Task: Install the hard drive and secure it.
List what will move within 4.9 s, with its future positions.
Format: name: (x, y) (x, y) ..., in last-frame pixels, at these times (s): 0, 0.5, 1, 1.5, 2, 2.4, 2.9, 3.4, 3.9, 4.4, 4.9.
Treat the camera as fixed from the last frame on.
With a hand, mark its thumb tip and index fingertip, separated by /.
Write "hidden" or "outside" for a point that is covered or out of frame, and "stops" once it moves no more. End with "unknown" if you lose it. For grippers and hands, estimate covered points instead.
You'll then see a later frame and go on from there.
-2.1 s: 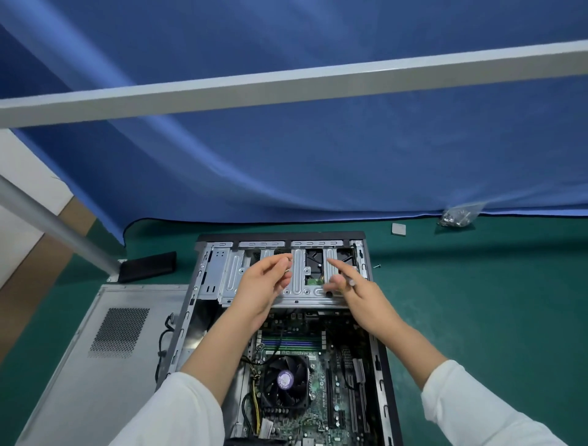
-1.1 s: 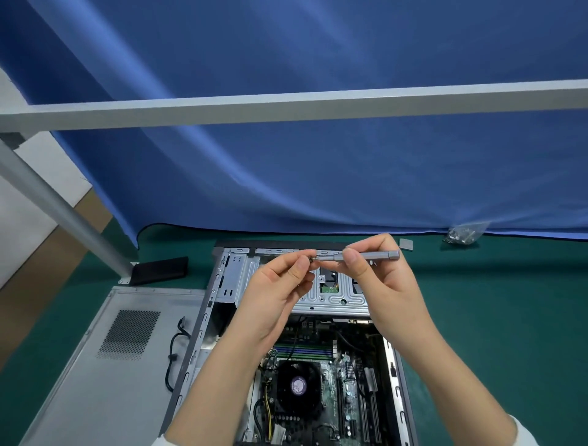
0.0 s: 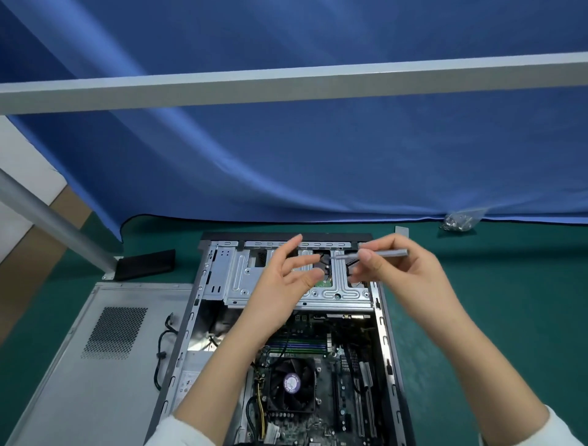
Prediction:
small screw: (331, 258) (364, 270) (362, 271) (361, 271) (361, 272) hidden hidden hidden hidden hidden hidden
left hand: (328, 272)/(309, 238) (326, 308)/(335, 284) (324, 307)/(335, 284) (325, 307)/(335, 281) (324, 324)/(320, 321) (336, 321)/(317, 322) (343, 315)/(328, 323) (342, 318)/(336, 319) (341, 316)/(333, 318) stops
right hand: (360, 254)/(361, 254) (369, 257)/(375, 259) (367, 260)/(372, 261) (367, 259)/(370, 259) (377, 261)/(368, 261) (370, 255)/(374, 250) (374, 250)/(370, 250) (373, 253)/(367, 251) (377, 250)/(371, 246) (364, 248)/(372, 248) (362, 248)/(377, 251)

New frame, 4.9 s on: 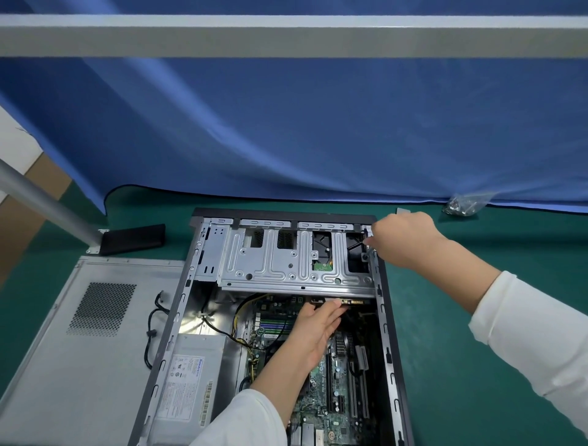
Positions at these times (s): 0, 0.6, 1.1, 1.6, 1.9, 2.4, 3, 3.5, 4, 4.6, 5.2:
silver precision screwdriver: (369, 244) (371, 243) (369, 242) (370, 243) hidden hidden hidden hidden hidden (355, 271) (357, 269)
left hand: (339, 302)/(329, 302) (339, 301)/(328, 301) (339, 301)/(327, 301) (340, 302)/(320, 303) (340, 302)/(327, 301) (349, 308)/(332, 305) (348, 305)/(333, 307) (348, 304)/(340, 295) (349, 307)/(341, 297) (311, 302)/(314, 304) (293, 264)/(294, 265)
right hand: (367, 233)/(382, 236) (376, 232)/(376, 228) (368, 231)/(378, 235) (369, 236)/(380, 240) (374, 236)/(379, 241) (370, 236)/(376, 240) (379, 235)/(384, 242) (373, 240)/(378, 240) (374, 239)/(376, 242) (349, 272)/(349, 270) (354, 268)/(352, 269)

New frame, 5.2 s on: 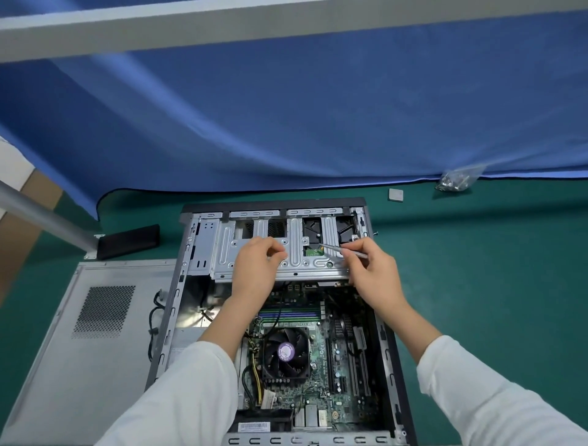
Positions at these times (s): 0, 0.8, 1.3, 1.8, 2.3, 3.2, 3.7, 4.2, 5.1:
silver precision screwdriver: (346, 251) (336, 258) (338, 271) (339, 274) (339, 266) (313, 251) (310, 253) (309, 253) (304, 257)
small screw: hidden (300, 249) (301, 261) (303, 271) (302, 269) (304, 263) stops
left hand: (284, 252)/(285, 253) (296, 251)/(303, 246) (298, 263)/(304, 258) (300, 268)/(303, 264) (300, 271)/(298, 265) (311, 274)/(311, 278) stops
right hand: (344, 250)/(342, 251) (330, 263)/(334, 257) (330, 274)/(329, 266) (329, 275)/(328, 273) (332, 270)/(331, 267) (324, 240)/(306, 242) (319, 241)/(305, 244) (315, 243)/(304, 245) (313, 243)/(307, 245)

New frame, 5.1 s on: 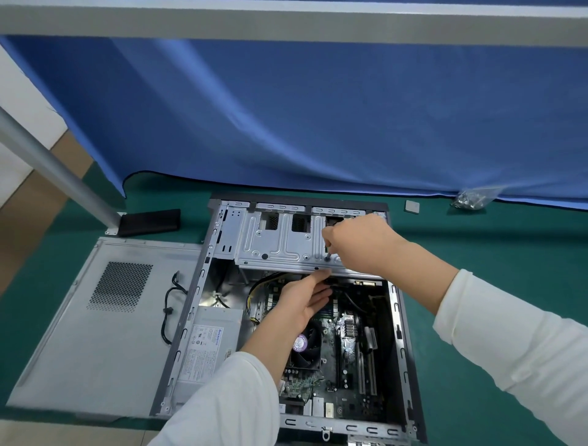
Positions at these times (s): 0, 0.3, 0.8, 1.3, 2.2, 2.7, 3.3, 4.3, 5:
silver precision screwdriver: (330, 252) (329, 251) (331, 250) (331, 251) (331, 251) (330, 250) (329, 251) hidden (286, 260)
left hand: (331, 272)/(327, 277) (330, 271)/(326, 279) (331, 271)/(327, 279) (332, 270)/(327, 279) (331, 272)/(327, 279) (332, 271)/(327, 279) (332, 271)/(327, 278) (331, 270)/(326, 278) (249, 291)/(241, 314)
right hand: (340, 240)/(334, 240) (334, 236)/(331, 230) (337, 236)/(334, 231) (326, 238)/(340, 240) (326, 234)/(338, 236) (342, 232)/(333, 224) (332, 234)/(342, 238) (324, 244)/(337, 242) (289, 259)/(288, 257)

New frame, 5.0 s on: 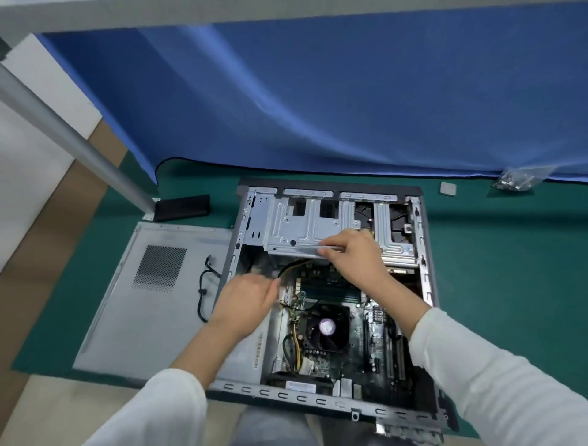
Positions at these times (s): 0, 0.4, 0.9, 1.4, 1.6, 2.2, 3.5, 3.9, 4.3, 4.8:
black drive cable bunch: (201, 287) (201, 287) (215, 287) (213, 287) (188, 288) (357, 231) (308, 277) (363, 226) (359, 260) (297, 273)
left hand: (279, 276)/(271, 298) (280, 280)/(268, 303) (206, 268)/(207, 283) (209, 270)/(215, 264) (192, 238)/(208, 243) (331, 235)/(340, 229) (292, 204)/(295, 182) (326, 222)/(336, 217) (302, 208)/(323, 217) (291, 230)/(307, 211)
right hand: (317, 245)/(317, 243) (311, 250)/(304, 243) (280, 254)/(282, 241) (277, 256)/(281, 240) (276, 258)/(280, 242) (391, 193)/(365, 205) (378, 211)/(387, 211) (355, 202)/(345, 206) (342, 229)/(339, 238) (351, 247)/(357, 244)

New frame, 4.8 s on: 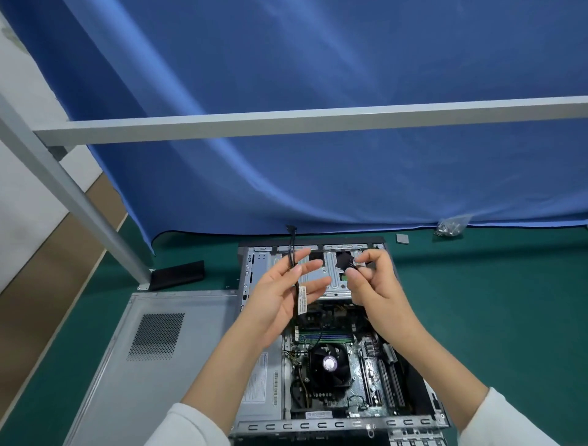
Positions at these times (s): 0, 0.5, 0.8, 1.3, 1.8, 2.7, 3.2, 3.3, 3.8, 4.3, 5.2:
black drive cable bunch: (317, 290) (338, 285) (340, 295) (372, 361) (367, 356) (366, 347) (365, 346) (365, 346) (369, 352) (374, 352) (337, 318)
left hand: (302, 267)/(311, 252) (323, 302)/(339, 299) (340, 307)/(343, 301) (300, 320)/(304, 332) (297, 320)/(292, 332) (297, 320)/(291, 332) (297, 321)/(291, 334) (297, 322)/(291, 335) (297, 322)/(291, 335) (298, 320)/(292, 334) (327, 291)/(338, 300)
right hand: (348, 270)/(353, 266) (334, 268)/(330, 268) (330, 281)/(333, 293) (380, 326)/(371, 327) (374, 315)/(378, 310) (378, 312)/(379, 306) (379, 310)/(387, 308) (379, 311)/(385, 309) (377, 313)/(373, 318) (378, 307)/(373, 317) (330, 299)/(319, 300)

